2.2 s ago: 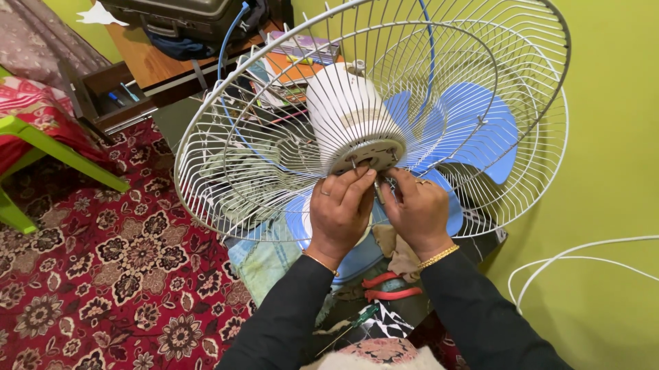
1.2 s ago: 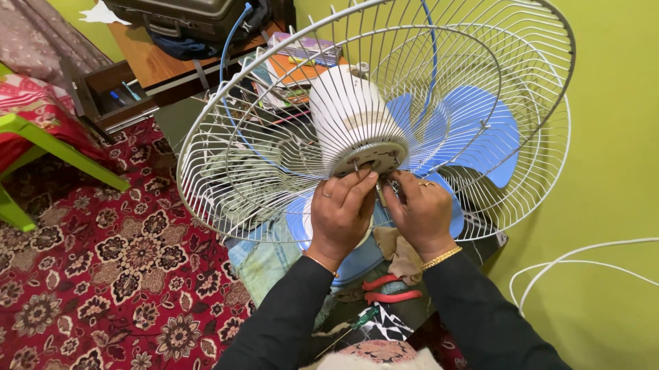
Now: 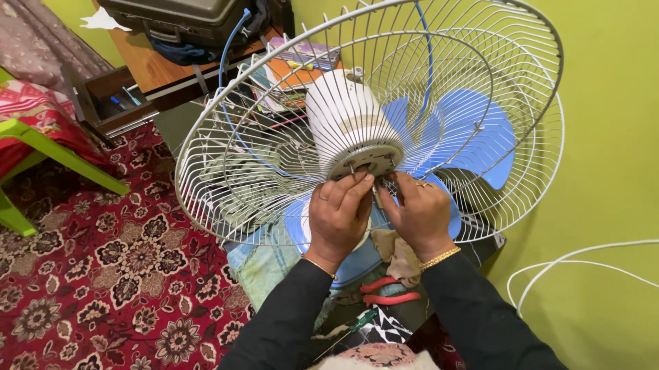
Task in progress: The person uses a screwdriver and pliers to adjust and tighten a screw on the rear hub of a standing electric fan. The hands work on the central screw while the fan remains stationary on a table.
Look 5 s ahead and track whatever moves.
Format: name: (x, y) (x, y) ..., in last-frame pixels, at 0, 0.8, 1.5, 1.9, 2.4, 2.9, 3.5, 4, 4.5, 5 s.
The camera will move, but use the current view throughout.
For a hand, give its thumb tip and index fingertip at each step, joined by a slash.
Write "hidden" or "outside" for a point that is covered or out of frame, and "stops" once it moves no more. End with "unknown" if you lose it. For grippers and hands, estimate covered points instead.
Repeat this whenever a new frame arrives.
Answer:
right hand: (381, 187)/(391, 174) (382, 188)/(392, 178) (380, 186)/(391, 173) (383, 188)/(387, 177) (382, 185)/(392, 176) (380, 185)/(386, 174) (378, 183)/(394, 171) (380, 183)/(392, 172) (378, 181)/(393, 176) (384, 210)/(391, 204)

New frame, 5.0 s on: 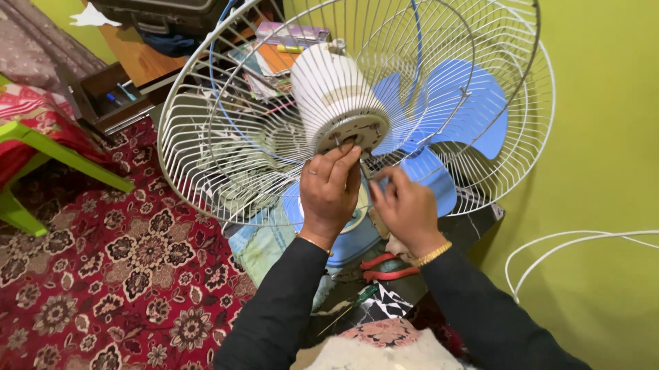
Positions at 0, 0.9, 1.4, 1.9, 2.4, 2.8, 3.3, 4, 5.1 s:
red-handled pliers: (376, 269) (366, 270) (371, 268) (397, 218) (390, 216) (396, 214) (398, 209) (403, 207) (397, 210)
left hand: (356, 163)/(356, 148) (356, 158)/(357, 145) (355, 159)/(355, 146) (353, 161)/(354, 148) (349, 165)/(353, 148) (347, 163)/(350, 146) stops
right hand: (373, 188)/(380, 182) (377, 278)/(370, 266) (389, 268)/(377, 263) (394, 244)/(384, 221) (402, 257)/(377, 223) (409, 247)/(375, 217) (407, 230)/(376, 206) (410, 223)/(383, 202) (404, 231)/(376, 208)

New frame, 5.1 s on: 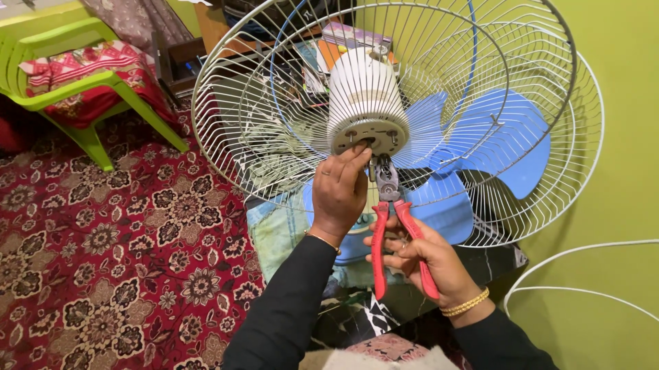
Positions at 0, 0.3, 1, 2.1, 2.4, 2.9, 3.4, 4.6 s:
right hand: (403, 250)/(382, 220) (406, 249)/(386, 222) (395, 257)/(377, 225) (420, 242)/(391, 202) (394, 259)/(379, 224) (397, 249)/(377, 220) (402, 245)/(382, 221) (402, 243)/(383, 224)

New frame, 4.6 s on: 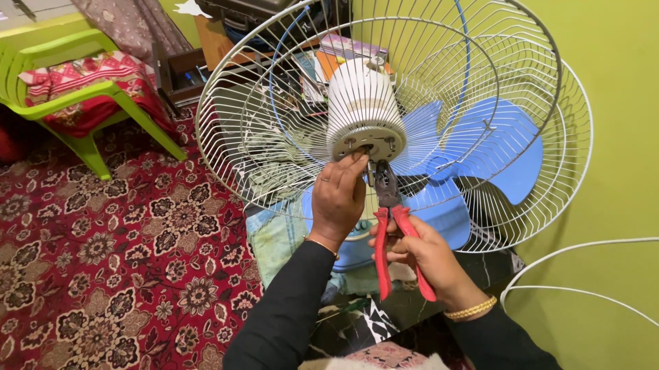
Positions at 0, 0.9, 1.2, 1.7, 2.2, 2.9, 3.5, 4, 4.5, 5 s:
right hand: (400, 245)/(381, 226) (399, 269)/(384, 223) (412, 280)/(387, 237) (404, 260)/(381, 225) (421, 246)/(392, 210) (394, 253)/(378, 225) (405, 248)/(387, 227) (420, 241)/(403, 218) (404, 278)/(384, 226) (402, 262)/(381, 226)

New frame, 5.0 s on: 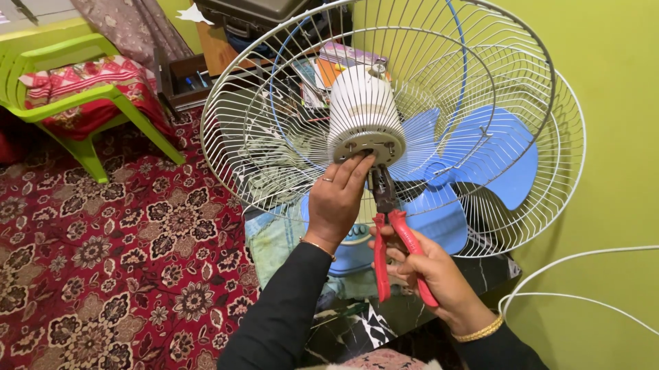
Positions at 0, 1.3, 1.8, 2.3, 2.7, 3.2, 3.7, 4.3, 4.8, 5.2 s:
right hand: (401, 266)/(380, 230) (406, 255)/(391, 233) (418, 249)/(397, 229) (402, 276)/(375, 235) (400, 257)/(383, 232) (407, 261)/(383, 230) (403, 274)/(375, 232) (401, 260)/(383, 231) (402, 246)/(386, 225) (423, 243)/(408, 230)

